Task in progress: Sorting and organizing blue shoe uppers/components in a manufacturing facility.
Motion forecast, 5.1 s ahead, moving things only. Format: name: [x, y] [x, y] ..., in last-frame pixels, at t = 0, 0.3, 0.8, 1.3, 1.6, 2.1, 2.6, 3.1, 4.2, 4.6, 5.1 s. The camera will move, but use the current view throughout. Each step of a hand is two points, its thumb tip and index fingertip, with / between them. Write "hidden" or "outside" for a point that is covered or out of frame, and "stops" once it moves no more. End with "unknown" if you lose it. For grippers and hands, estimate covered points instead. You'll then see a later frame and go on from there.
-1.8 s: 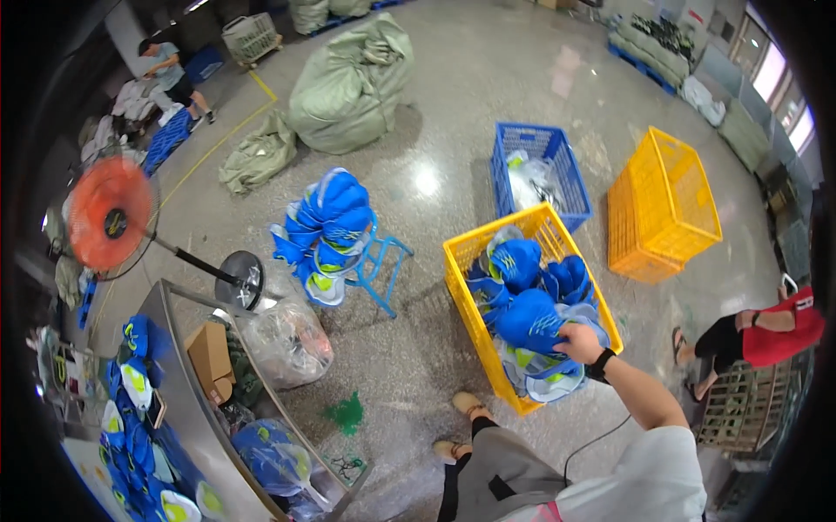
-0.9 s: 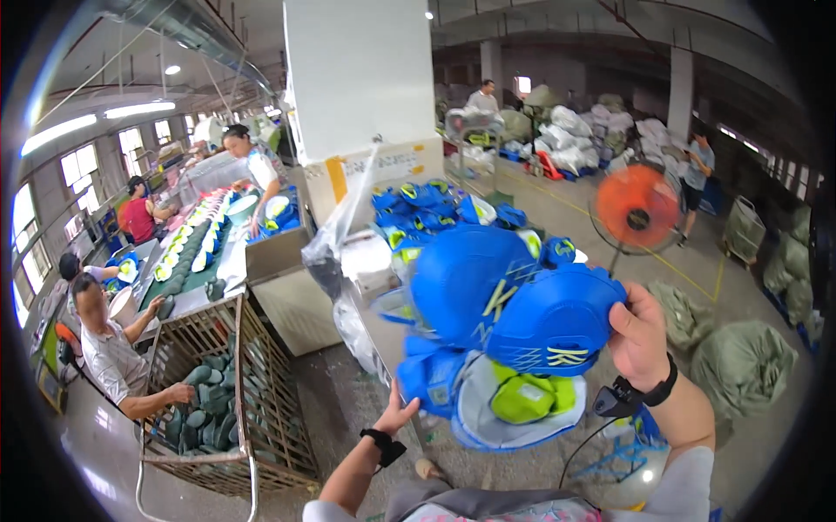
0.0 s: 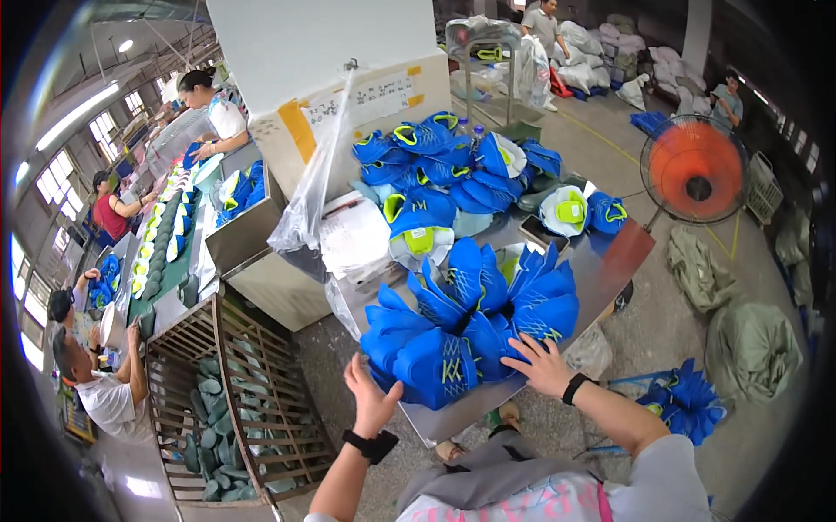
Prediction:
strung bundle of blue shoe uppers: [468, 324] [475, 316] [480, 317] [477, 315] [495, 316] [490, 312] [472, 315] [486, 312] [480, 303] [480, 296] [490, 292]
left hand: [400, 385]/[357, 355] [452, 407]/[444, 369] [493, 422]/[491, 371] [485, 369]/[480, 310] [496, 339]/[494, 330] [482, 425]/[513, 384] [415, 415]/[428, 406] [487, 313]/[497, 286] [441, 327]/[443, 303] [495, 300]/[491, 288] [492, 285]/[492, 300]
right hand: [527, 383]/[505, 358] [509, 342]/[513, 326] [513, 403]/[517, 399] [508, 390]/[524, 365] [532, 369]/[555, 328] [530, 362]/[510, 348] [522, 343]/[512, 346] [506, 285]/[497, 274] [522, 294]/[503, 280] [536, 293]/[525, 283] [535, 304]/[526, 287]

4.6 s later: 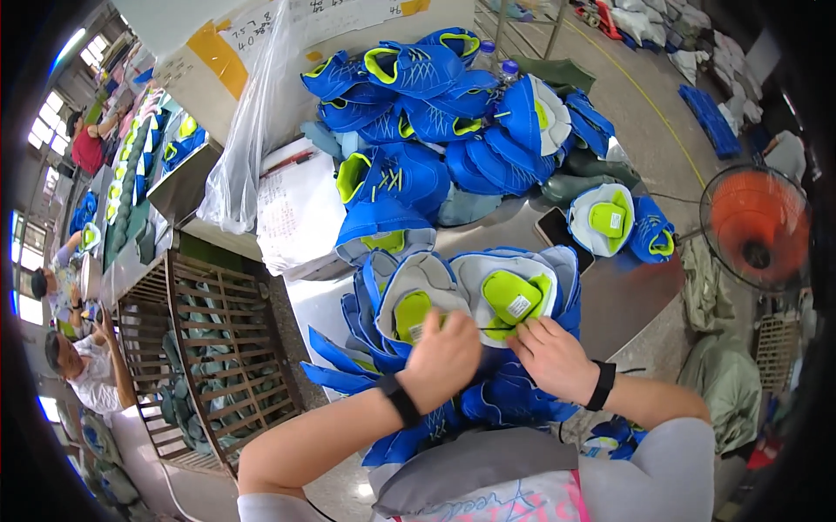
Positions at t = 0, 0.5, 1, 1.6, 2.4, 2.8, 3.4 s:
strung bundle of blue shoe uppers: [451, 342] [464, 344] [450, 352] [446, 338] [454, 341] [470, 352] [469, 343]
left hand: [469, 352]/[469, 331] [468, 344]/[461, 369] [416, 365]/[415, 384] [412, 368]/[421, 351] [422, 408]/[430, 403] [420, 404]/[436, 392] [478, 333]/[486, 301]
right hand: [526, 359]/[517, 338] [521, 365]/[517, 335] [509, 381]/[502, 350] [460, 370]/[466, 371] [497, 371]/[486, 384] [510, 402]/[503, 418] [535, 350]/[534, 317]

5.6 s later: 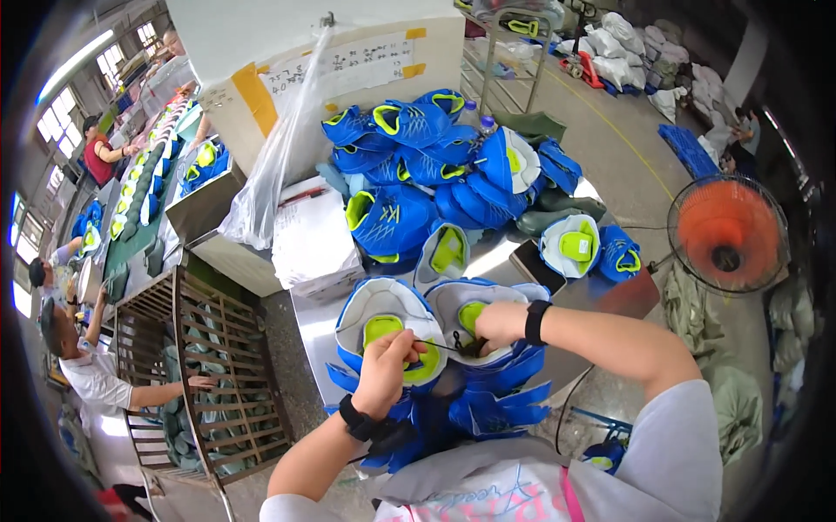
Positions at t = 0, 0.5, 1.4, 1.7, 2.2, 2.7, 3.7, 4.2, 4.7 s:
strung bundle of blue shoe uppers: [441, 365] [429, 353] [432, 351] [432, 354] [441, 350] [487, 340] [496, 328] stops
left hand: [414, 330]/[426, 341] [449, 328]/[439, 318] [409, 288]/[409, 270] [488, 300]/[472, 275] [493, 308]/[482, 284] [431, 468]/[406, 425] [366, 448]/[358, 423] [380, 441]/[343, 406] [369, 428]/[358, 394]
right hand: [482, 355]/[487, 340] [467, 325]/[476, 325] [487, 250]/[485, 268] [508, 232]/[502, 262] [687, 200]/[673, 195] [463, 427]/[456, 396] [494, 439]/[489, 425] [370, 303]/[364, 257] [366, 334]/[402, 321]

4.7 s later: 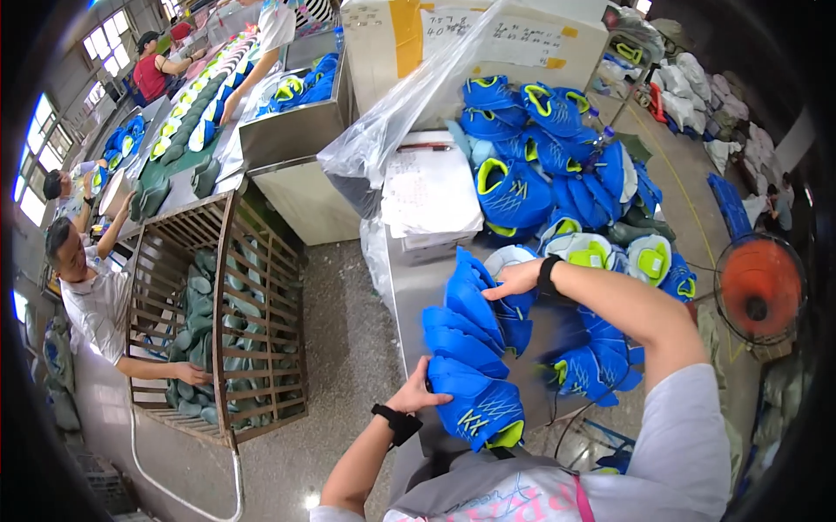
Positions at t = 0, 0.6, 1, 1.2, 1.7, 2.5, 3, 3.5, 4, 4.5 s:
nested stack of blue shoe uppers: [475, 350] [373, 367] [182, 251] [159, 183] [185, 50] [271, 109] [244, 90] [196, 52] hidden hidden
left hand: [454, 399]/[441, 361] [376, 395]/[377, 358] [278, 351]/[240, 310] [243, 286]/[202, 255] [198, 130]/[165, 117] [253, 150]/[251, 137] [269, 139]/[276, 126] [328, 161]/[339, 153] [506, 302]/[532, 293] [598, 274]/[606, 272]
right hand: [483, 298]/[504, 293] [406, 326]/[442, 319] [264, 291]/[262, 246] [212, 212]/[211, 173] [198, 63]/[196, 45] [306, 95]/[314, 101] [246, 89]/[248, 76] [194, 176]/[192, 161] [443, 366]/[470, 360] [531, 395]/[538, 403]

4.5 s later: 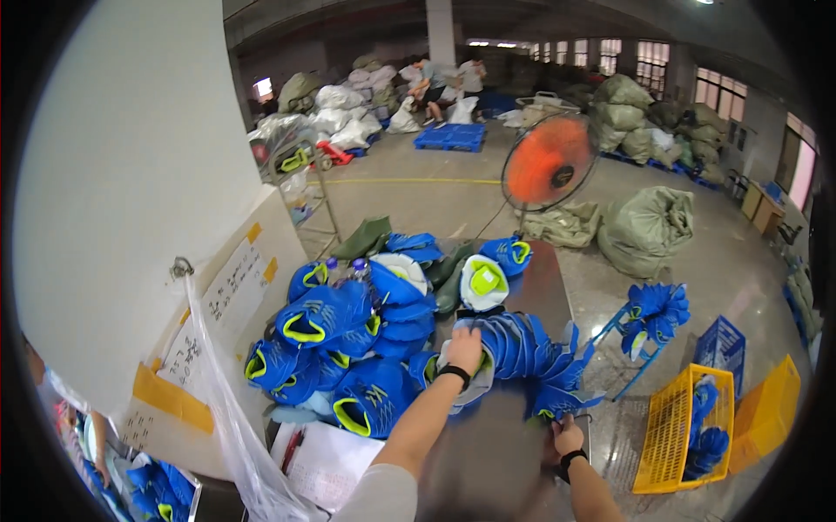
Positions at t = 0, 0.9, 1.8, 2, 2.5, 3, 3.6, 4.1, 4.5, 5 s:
strung bundle of blue shoe uppers: [522, 355] [539, 395] [555, 422] [542, 423] [534, 422] [536, 427] [594, 493] hidden hidden hidden
single blue shoe upper: [426, 369] [426, 369] [426, 369] [433, 372] [419, 340] [407, 412] outside hidden hidden hidden
left hand: [476, 344]/[477, 335] [484, 452]/[474, 456] [532, 425]/[527, 413] [437, 398]/[441, 385] [389, 359]/[392, 351] [396, 437]/[396, 429] outside unknown
right hand: [552, 425]/[561, 419] [572, 417]/[574, 422] [561, 442]/[564, 445] [566, 441]/[568, 448] [563, 439]/[564, 444] [577, 424]/[575, 440] [624, 429]/[621, 445] unknown

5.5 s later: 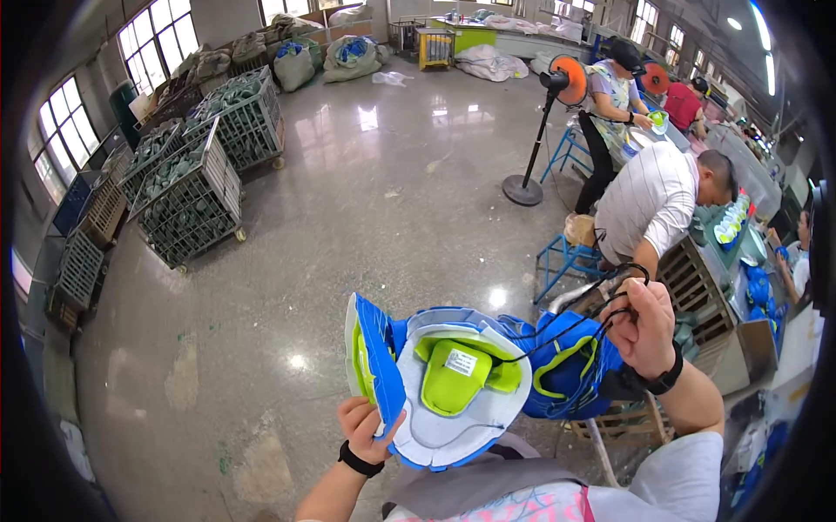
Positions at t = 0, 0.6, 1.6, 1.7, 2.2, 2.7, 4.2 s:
strung bundle of blue shoe uppers: [503, 376] [449, 257] [428, 163] [434, 165] [610, 316] outside hidden
single blue shoe upper: [375, 359] [385, 240] [391, 122] [399, 122] [555, 254] [721, 444] hidden
left hand: [396, 416]/[398, 415] [369, 276]/[357, 264] [376, 125]/[370, 133] [382, 126]/[378, 132] [504, 287]/[515, 261] [704, 434]/[716, 437] [757, 347]/[758, 346]
right hand: [634, 278]/[619, 310] [522, 180]/[517, 204] [517, 97]/[507, 117] [530, 104]/[519, 125] [699, 328]/[672, 337] unknown

